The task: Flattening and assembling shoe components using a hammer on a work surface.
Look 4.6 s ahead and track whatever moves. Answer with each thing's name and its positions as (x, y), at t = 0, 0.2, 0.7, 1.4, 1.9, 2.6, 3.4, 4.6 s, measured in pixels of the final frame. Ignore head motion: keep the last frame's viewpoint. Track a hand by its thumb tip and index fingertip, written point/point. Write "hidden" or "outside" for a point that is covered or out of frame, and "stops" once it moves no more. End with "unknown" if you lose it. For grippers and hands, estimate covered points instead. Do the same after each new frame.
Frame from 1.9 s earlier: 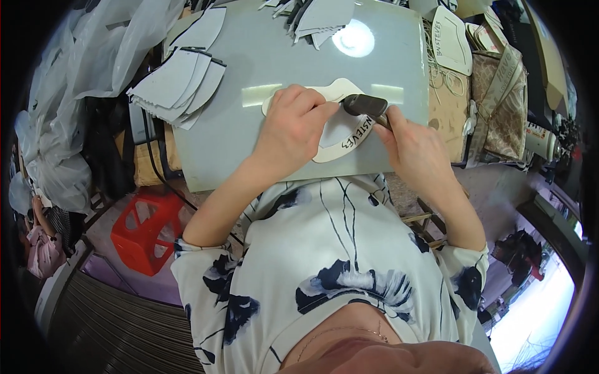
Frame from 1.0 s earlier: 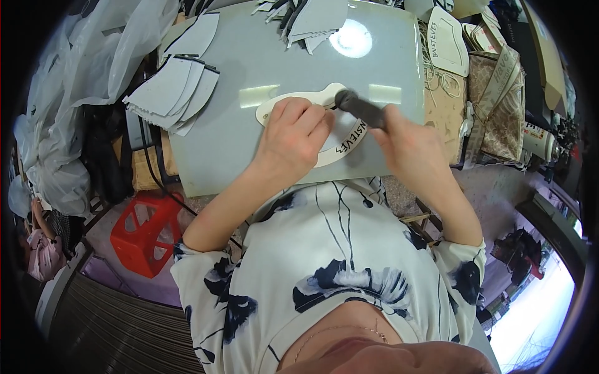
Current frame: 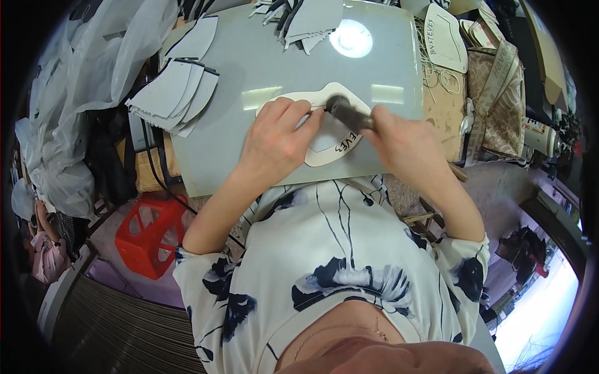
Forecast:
wooden-handled hammer: (360, 121) (364, 118) (358, 120) (348, 122) (338, 122) (340, 117) (326, 117) (367, 100)
gray shoe piece with black trim: (323, 134) (323, 130) (321, 133) (314, 135) (311, 138) (313, 134) (311, 136) (318, 132)
left hand: (306, 130)/(317, 114) (294, 126)/(311, 113) (293, 131)/(307, 118) (288, 129)/(302, 117) (286, 135)/(294, 121) (280, 136)/(285, 124) (280, 134)/(284, 125) (275, 129)/(269, 119)
right hand: (365, 131)/(383, 122) (364, 130)/(381, 122) (354, 134)/(377, 126) (348, 136)/(372, 129) (341, 136)/(364, 128) (338, 130)/(358, 122) (329, 131)/(350, 122) (357, 123)/(377, 115)

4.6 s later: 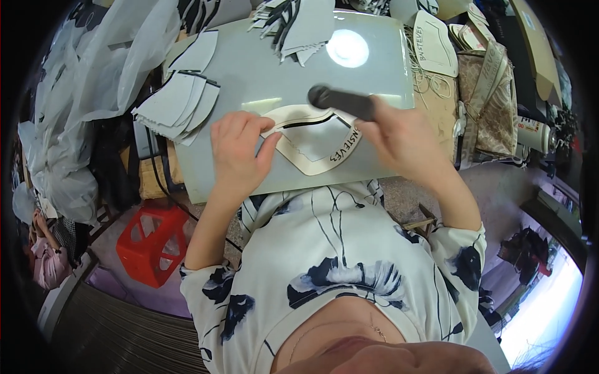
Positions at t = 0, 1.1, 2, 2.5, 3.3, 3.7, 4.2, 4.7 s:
wooden-handled hammer: (361, 108) (374, 110) (384, 94) (313, 98) (247, 142) (250, 104) (345, 85) (410, 75)
cream shoe template with lettering: (313, 136) (322, 129) (301, 122) (301, 122) (301, 122) (301, 122) (308, 116) (323, 103)
gray shoe piece with black trim: (315, 139) (324, 136) (317, 130) (249, 138) (249, 155) (254, 140) (250, 133) (192, 98)
left hand: (275, 137)/(270, 127) (306, 133)/(289, 102) (289, 114)/(293, 117) (218, 149)/(219, 153) (198, 159)/(197, 156) (213, 160)/(209, 160) (210, 134)/(196, 128) (188, 73)/(170, 61)
right hand: (352, 130)/(371, 122) (358, 110)/(357, 115) (346, 115)/(360, 104) (301, 108)/(319, 117) (238, 158)/(258, 140) (251, 120)/(272, 118) (337, 77)/(332, 94) (405, 70)/(392, 81)

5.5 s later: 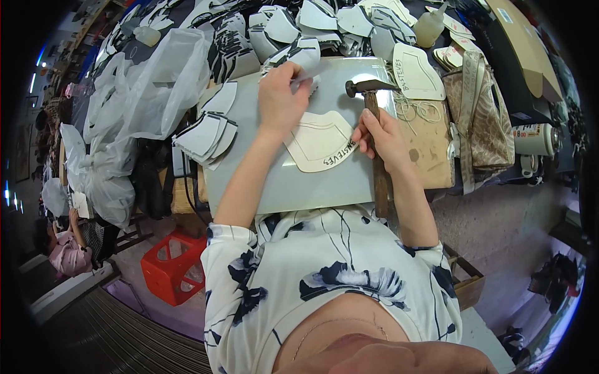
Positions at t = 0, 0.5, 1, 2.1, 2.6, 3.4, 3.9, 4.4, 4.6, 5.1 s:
wooden-handled hammer: (373, 116) (360, 118) (359, 121) (360, 120) (359, 119) (358, 120) (357, 119) (347, 123) stops
cream shoe template with lettering: (319, 141) (313, 146) (316, 149) (319, 154) (319, 154) (317, 153) stops
gray shoe piece with black trim: (301, 64) (311, 144) (317, 147) (319, 153) (317, 153) (317, 155) (317, 155) (319, 152) (312, 155) (313, 154)
left hand: (308, 82)/(299, 68) (303, 143)/(303, 143) (313, 143)/(312, 127) (314, 145)/(308, 133) (317, 150)/(311, 141) (320, 153)/(315, 147) (319, 152)/(313, 146) (312, 152)/(302, 131) (305, 156)/(298, 138) (303, 156)/(294, 136)
right hand: (365, 110)/(362, 124) (351, 115)/(351, 127) (350, 116)/(349, 128) (349, 116)/(350, 128) (348, 117)/(350, 131) (346, 120)/(351, 134) (346, 120)/(349, 132) (337, 127)/(345, 137) stops

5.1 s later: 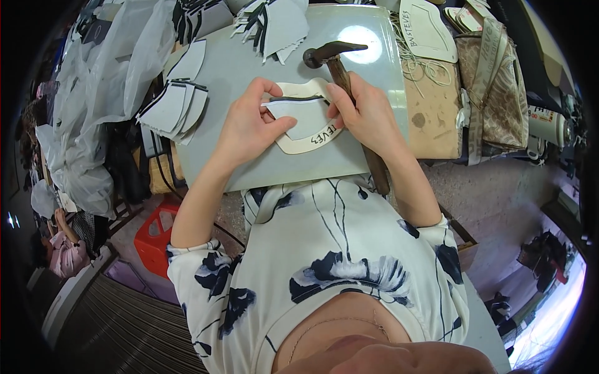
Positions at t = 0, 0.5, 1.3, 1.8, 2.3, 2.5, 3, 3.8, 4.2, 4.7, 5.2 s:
wooden-handled hammer: (343, 82) (347, 82) (360, 113) (362, 118) (359, 109) (357, 109) (360, 113) (356, 113) (349, 118) (342, 120) (338, 117)
gray shoe piece with black trim: (300, 118) (302, 115) (313, 122) (315, 126) (318, 123) (317, 123) (310, 124) (308, 124) (306, 125) stops
left hand: (289, 120)/(276, 97) (308, 132)/(285, 95) (302, 116)/(307, 103) (299, 122)/(311, 110) (299, 124)/(310, 109) (298, 123)/(308, 109) (291, 123)/(302, 109) (289, 122)/(300, 108) (283, 123)/(295, 107) (282, 123)/(291, 106) (280, 122)/(287, 106)
right hand: (329, 87)/(341, 101) (337, 86)/(344, 100) (358, 128)/(378, 127) (359, 130)/(380, 129) (361, 123)/(381, 119) (357, 123)/(379, 119) (357, 125)/(378, 120) (347, 126)/(370, 119) (348, 128)/(370, 119) (341, 129)/(363, 120) (338, 127)/(361, 119)

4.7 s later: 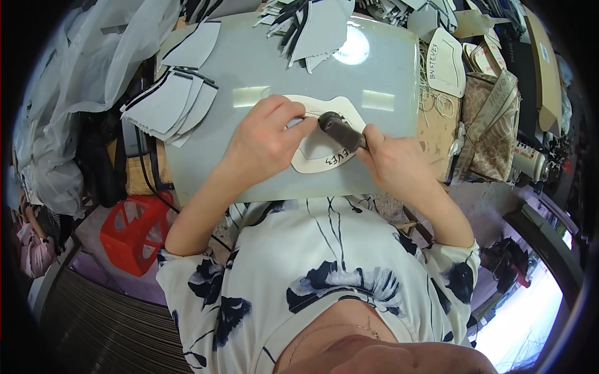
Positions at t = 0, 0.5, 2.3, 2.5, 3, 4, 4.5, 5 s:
wooden-handled hammer: (356, 140) (354, 138) (341, 130) (343, 128) (335, 121) (354, 108) (357, 121) (358, 119)
gray shoe piece with black trim: (318, 142) (316, 142) (314, 142) (312, 139) (313, 138) (320, 141) (317, 128) (315, 124)
left hand: (294, 134)/(309, 119) (291, 133)/(305, 119) (282, 133)/(291, 120) (281, 133)/(287, 118) (284, 133)/(285, 118) (284, 128)/(280, 111) (300, 110)/(290, 107) (297, 104)/(291, 101)
right hand: (355, 150)/(376, 144) (353, 148)/(375, 143) (339, 142)/(364, 141) (340, 140)/(365, 139) (336, 133)/(354, 126) (351, 125)/(367, 120) (355, 135)/(370, 134) (349, 129)/(368, 124)

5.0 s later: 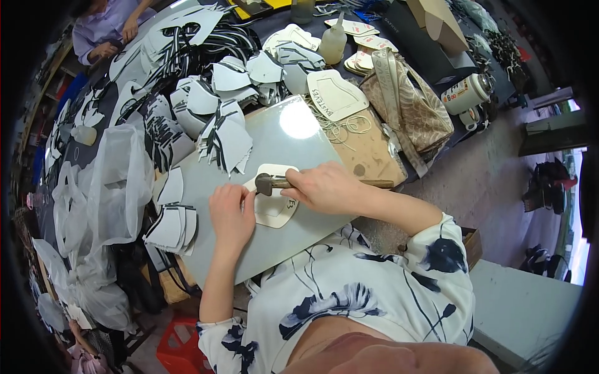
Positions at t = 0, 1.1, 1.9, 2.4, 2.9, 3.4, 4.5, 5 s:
wooden-handled hammer: (289, 184) (263, 198) (263, 201) (260, 202) (269, 195) (281, 183) (282, 189) (282, 189)
left hand: (253, 196)/(246, 196) (256, 233)/(251, 223) (254, 232)/(250, 222) (255, 232)/(251, 222) (256, 230)/(251, 223) (258, 225)/(253, 224) (248, 234)/(248, 225) (244, 233)/(244, 224)
right hand: (286, 194)/(300, 182) (261, 211)/(276, 198) (262, 212)/(275, 196) (261, 214)/(277, 199) (268, 208)/(281, 195) (273, 201)/(285, 190) (433, 24)/(441, 13) (501, 17)/(500, 16)

